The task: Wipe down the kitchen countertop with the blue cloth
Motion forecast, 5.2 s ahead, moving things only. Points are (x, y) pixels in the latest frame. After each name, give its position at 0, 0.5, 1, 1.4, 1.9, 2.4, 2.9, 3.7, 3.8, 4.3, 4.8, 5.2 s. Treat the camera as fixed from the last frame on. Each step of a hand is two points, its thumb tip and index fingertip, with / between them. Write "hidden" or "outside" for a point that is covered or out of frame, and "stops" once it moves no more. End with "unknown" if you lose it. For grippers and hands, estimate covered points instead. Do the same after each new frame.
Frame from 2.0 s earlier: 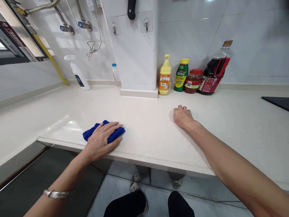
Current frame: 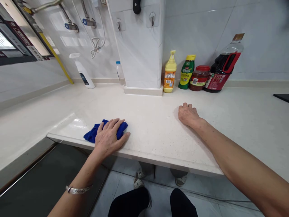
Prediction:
blue cloth: (106, 131) (117, 129) (123, 118) (133, 111) (143, 111) (153, 120) (153, 134) (127, 128) (126, 126) (128, 116) (149, 112) (156, 119)
left hand: (129, 132)/(124, 121) (136, 131)/(135, 122) (141, 116)/(139, 110) (150, 110)/(147, 106) (159, 113)/(157, 107) (169, 128)/(170, 118) (171, 147)/(173, 133) (143, 137)/(144, 126) (142, 133)/(142, 123) (144, 118)/(143, 112) (171, 118)/(161, 104) (119, 122)/(117, 118)
right hand: (183, 112)/(181, 111) (183, 112)/(181, 111) (183, 112)/(181, 110) (183, 112)/(181, 110) (183, 112)/(181, 110) (182, 112)/(180, 110) (182, 113)/(180, 110) (182, 113)/(179, 110) (182, 112)/(179, 109) (182, 112)/(180, 110) (181, 111)/(179, 109) (158, 114)/(156, 107)

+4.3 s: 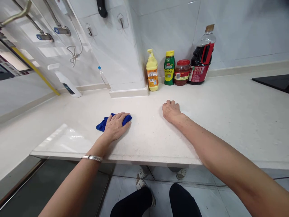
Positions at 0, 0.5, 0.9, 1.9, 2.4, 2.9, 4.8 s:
blue cloth: (113, 122) (135, 115) (141, 120) (235, 125) (197, 96) (145, 106) (150, 111)
left hand: (130, 121)/(129, 115) (157, 117)/(147, 104) (105, 129)/(104, 125) (97, 138)/(98, 130) (94, 135)/(97, 130) (92, 135)/(97, 131) (91, 133)/(96, 129)
right hand: (167, 110)/(166, 107) (166, 108)/(165, 106) (142, 115)/(140, 108) (236, 129)/(227, 114) (195, 96)/(200, 93) (140, 107)/(142, 100) (146, 114)/(145, 105)

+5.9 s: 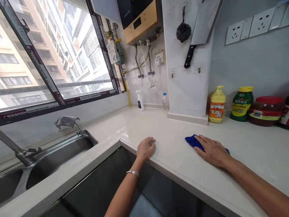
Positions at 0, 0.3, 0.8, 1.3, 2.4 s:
blue cloth: (203, 145) (207, 146) (199, 146) (190, 155) (200, 154)
right hand: (196, 147)/(195, 137) (195, 148)/(198, 138) (192, 149)/(192, 138) (187, 160)/(184, 147) (197, 146)/(195, 135)

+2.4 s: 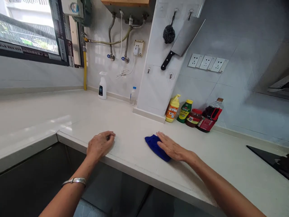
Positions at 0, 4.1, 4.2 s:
blue cloth: (158, 148) (79, 144) (90, 150)
left hand: (112, 136)/(115, 135) outside outside
right hand: (158, 141)/(156, 131) (77, 153)/(79, 136) (89, 157)/(88, 141)

